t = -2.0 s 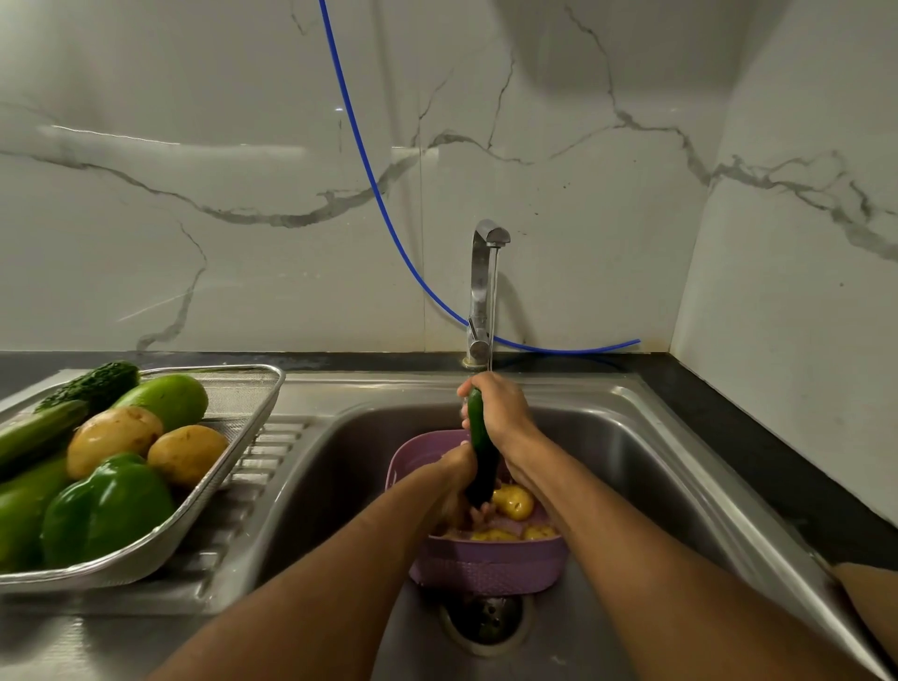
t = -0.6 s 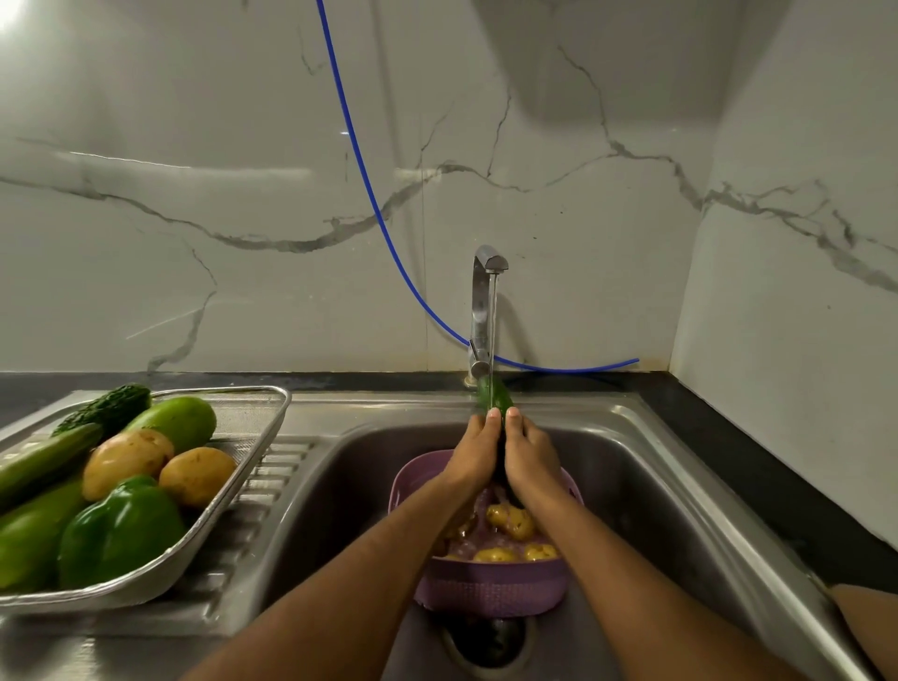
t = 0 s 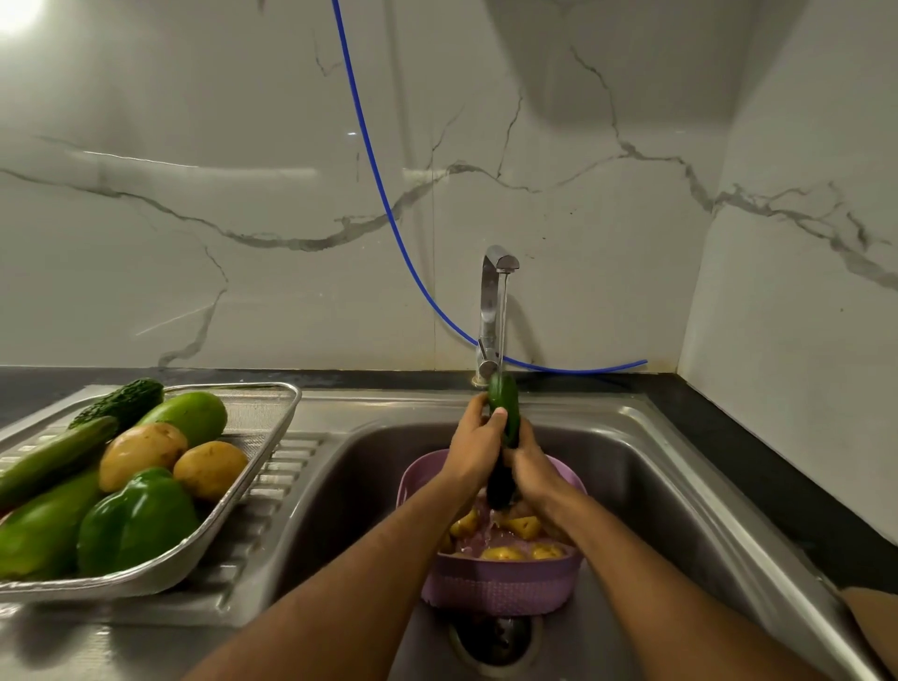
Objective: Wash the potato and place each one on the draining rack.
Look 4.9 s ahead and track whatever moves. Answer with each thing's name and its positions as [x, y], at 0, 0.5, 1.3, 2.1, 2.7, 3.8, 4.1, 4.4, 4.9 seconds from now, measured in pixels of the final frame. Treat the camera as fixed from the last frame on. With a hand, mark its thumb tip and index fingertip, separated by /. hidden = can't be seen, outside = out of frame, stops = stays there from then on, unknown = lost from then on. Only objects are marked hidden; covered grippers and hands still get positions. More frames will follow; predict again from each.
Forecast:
dark green cucumber: [502, 438] [489, 415] [507, 441] [512, 480] [523, 461] [224, 445] [240, 443] [246, 438] [246, 438]
left hand: [499, 412]/[498, 395] [454, 385]/[442, 391] [466, 415]/[458, 445] [483, 451]/[473, 481] [504, 468]/[499, 451] [277, 406]/[238, 401] [291, 388]/[243, 402] [435, 423]/[423, 411] [490, 569]/[492, 548]
right hand: [497, 423]/[483, 428] [505, 404]/[501, 418] [557, 407]/[551, 448] [548, 444]/[553, 475] [557, 397]/[550, 449] [531, 450]/[524, 465] [526, 452]/[521, 466] [522, 460]/[518, 472] [526, 539]/[502, 544]

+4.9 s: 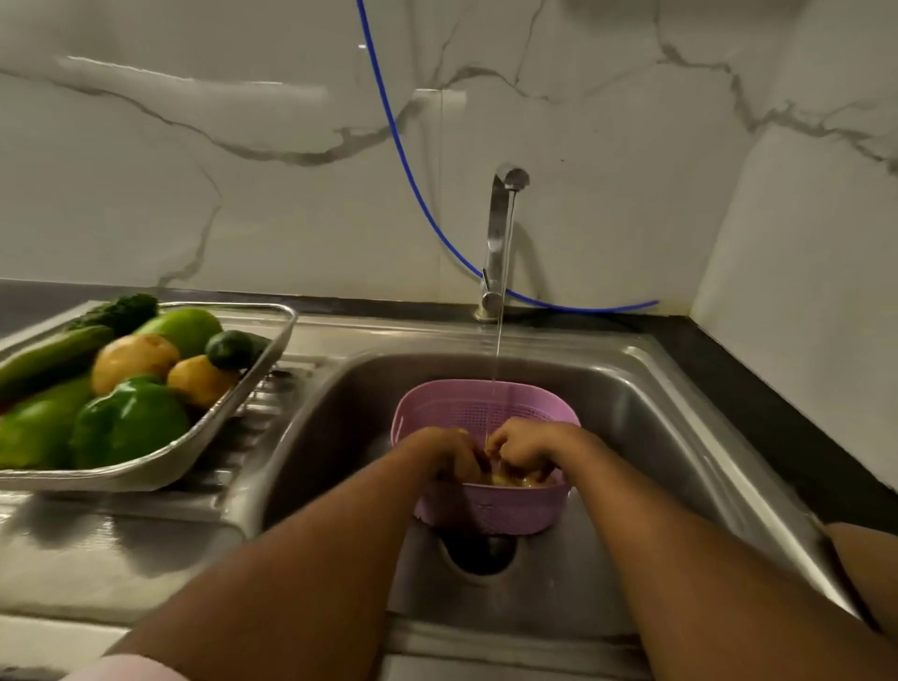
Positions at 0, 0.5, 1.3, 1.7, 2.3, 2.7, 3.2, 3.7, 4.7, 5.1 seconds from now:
large round potato: [494, 475] [495, 442] [499, 390] [516, 374] [491, 381] [497, 382] [502, 385] [505, 391] [490, 369] [496, 376]
left hand: [480, 491]/[484, 473] [494, 463]/[495, 421] [486, 360]/[508, 379] [488, 355]/[504, 372] [444, 322]/[496, 364] [449, 321]/[488, 357] [477, 336]/[500, 366] [497, 370]/[506, 359] [504, 340]/[496, 366] [482, 340]/[495, 381]
right hand: [517, 467]/[492, 470] [495, 420]/[489, 432] [500, 348]/[506, 378] [516, 346]/[530, 360] [502, 347]/[504, 365] [496, 348]/[497, 365] [500, 352]/[497, 369] [508, 353]/[506, 361] [517, 342]/[499, 371] [517, 339]/[501, 385]

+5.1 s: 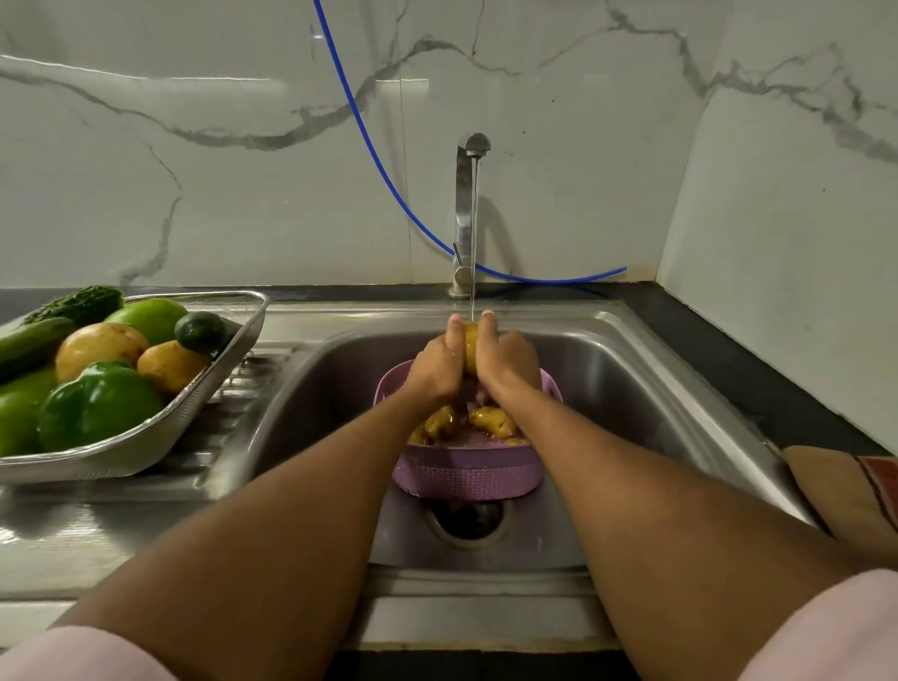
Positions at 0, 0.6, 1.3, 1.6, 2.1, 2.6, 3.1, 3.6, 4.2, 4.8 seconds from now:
large round potato: [471, 345] [466, 324] [467, 327] [469, 335] [476, 327] [466, 343] [474, 337] [465, 344] [468, 351] [462, 342]
left hand: [456, 311]/[472, 354] [468, 304]/[461, 323] [470, 306]/[472, 318] [465, 321]/[490, 346] [487, 309]/[484, 315] [446, 307]/[465, 329] [479, 320]/[476, 327] [442, 325]/[460, 353] [443, 324]/[459, 338] [435, 314]/[452, 329]
right hand: [490, 309]/[478, 356] [496, 302]/[473, 330] [486, 300]/[474, 316] [467, 308]/[462, 320] [484, 306]/[465, 332] [481, 315]/[472, 340] [474, 321]/[454, 344] [455, 327]/[465, 338] [459, 330]/[463, 331] [460, 324]/[466, 312]

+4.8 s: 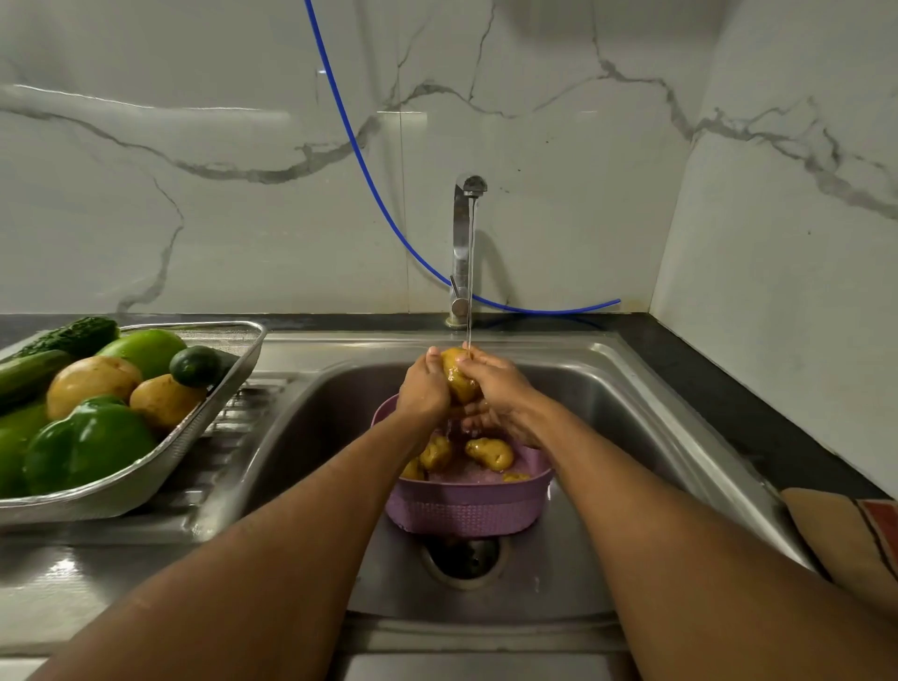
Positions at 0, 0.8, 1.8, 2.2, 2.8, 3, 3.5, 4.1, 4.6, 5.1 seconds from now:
large round potato: [459, 374] [456, 371] [472, 376] [464, 359] [469, 365] [464, 374] [464, 359] [460, 386] [475, 357] [459, 368]
left hand: [432, 346]/[449, 361] [425, 352]/[446, 381] [467, 355]/[488, 366] [448, 335]/[482, 373] [480, 339]/[474, 344] [469, 345]/[472, 357] [453, 331]/[462, 347] [442, 360]/[454, 380] [482, 342]/[479, 358] [448, 349]/[474, 372]
right hand: [457, 356]/[463, 343] [461, 352]/[464, 355] [482, 348]/[484, 368] [473, 333]/[470, 336] [475, 337]/[455, 369] [491, 344]/[483, 382] [480, 334]/[459, 357] [474, 346]/[469, 386] [506, 329]/[484, 363] [471, 334]/[470, 371]

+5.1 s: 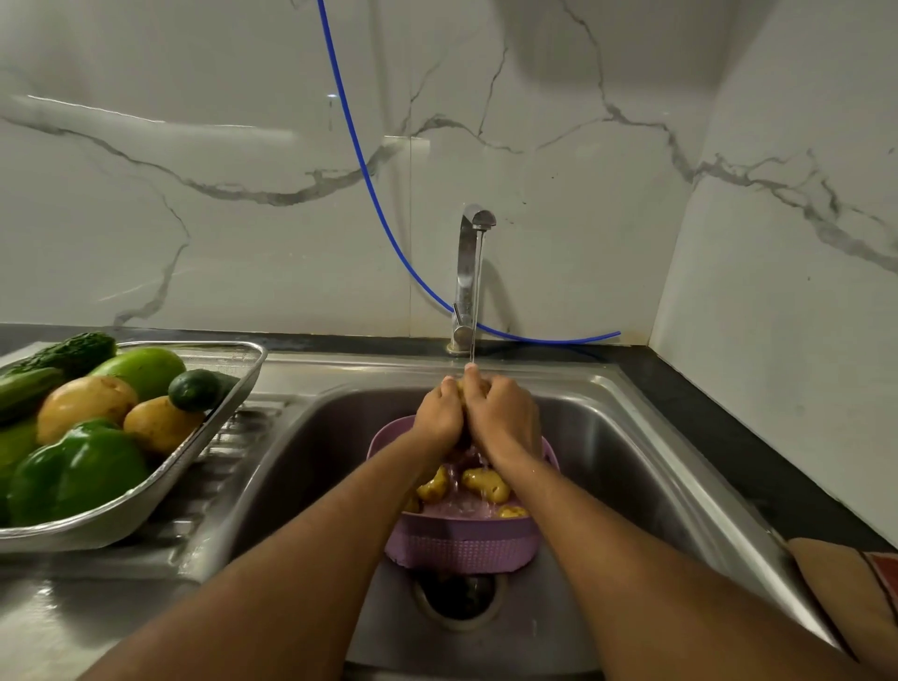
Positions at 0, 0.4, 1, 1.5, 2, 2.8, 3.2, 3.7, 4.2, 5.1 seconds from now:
large round potato: [460, 397] [464, 397] [471, 397] [472, 407] [465, 407] [266, 252] [186, 343] [212, 359] stops
small yellow potato: [512, 513] [512, 513] [512, 513] [512, 513] [512, 513] [512, 513] [512, 513] [512, 513] [501, 492] [482, 455]
left hand: [449, 377]/[475, 401] [455, 355]/[468, 365] [461, 366]/[464, 378] [461, 367]/[468, 406] [450, 362]/[455, 412] [292, 263]/[277, 221] [214, 340]/[208, 315] [325, 274]/[320, 256] [481, 517]/[484, 503] [464, 455]/[473, 452]
right hand: [473, 363]/[470, 400] [477, 356]/[460, 370] [473, 369]/[444, 399] [484, 376]/[472, 403] [488, 368]/[477, 410] [467, 446]/[471, 467] [465, 453]/[467, 473] [465, 450]/[472, 469] [499, 473]/[488, 477] [474, 448]/[466, 453]

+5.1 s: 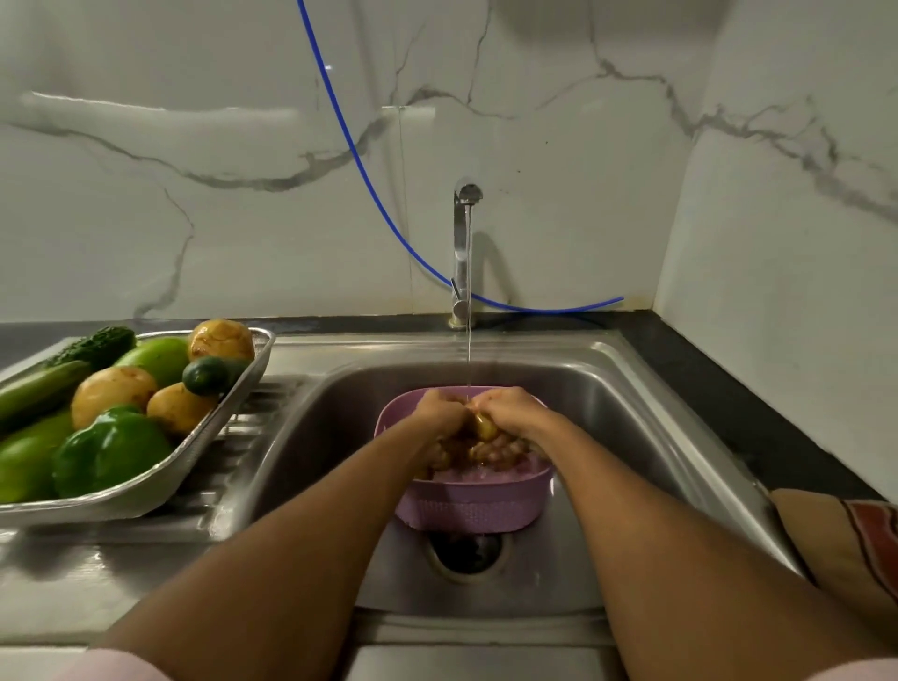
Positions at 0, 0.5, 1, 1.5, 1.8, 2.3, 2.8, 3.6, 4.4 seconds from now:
small yellow potato: [483, 425] [463, 391] [470, 376] [467, 380] [465, 375] [468, 374] [456, 372] [461, 375] [475, 382]
left hand: [467, 426]/[476, 423] [471, 401]/[471, 379] [475, 391]/[467, 355] [471, 396]/[470, 368] [474, 391]/[465, 365] [469, 378]/[464, 362] [458, 376]/[457, 363] [451, 373]/[456, 365] [481, 392]/[479, 380]
right hand: [476, 419]/[468, 425] [465, 367]/[471, 373] [466, 354]/[468, 352] [470, 369]/[467, 369] [471, 352]/[472, 367] [479, 350]/[468, 358] [466, 359]/[460, 355] [466, 363]/[463, 353] [477, 353]/[474, 367]

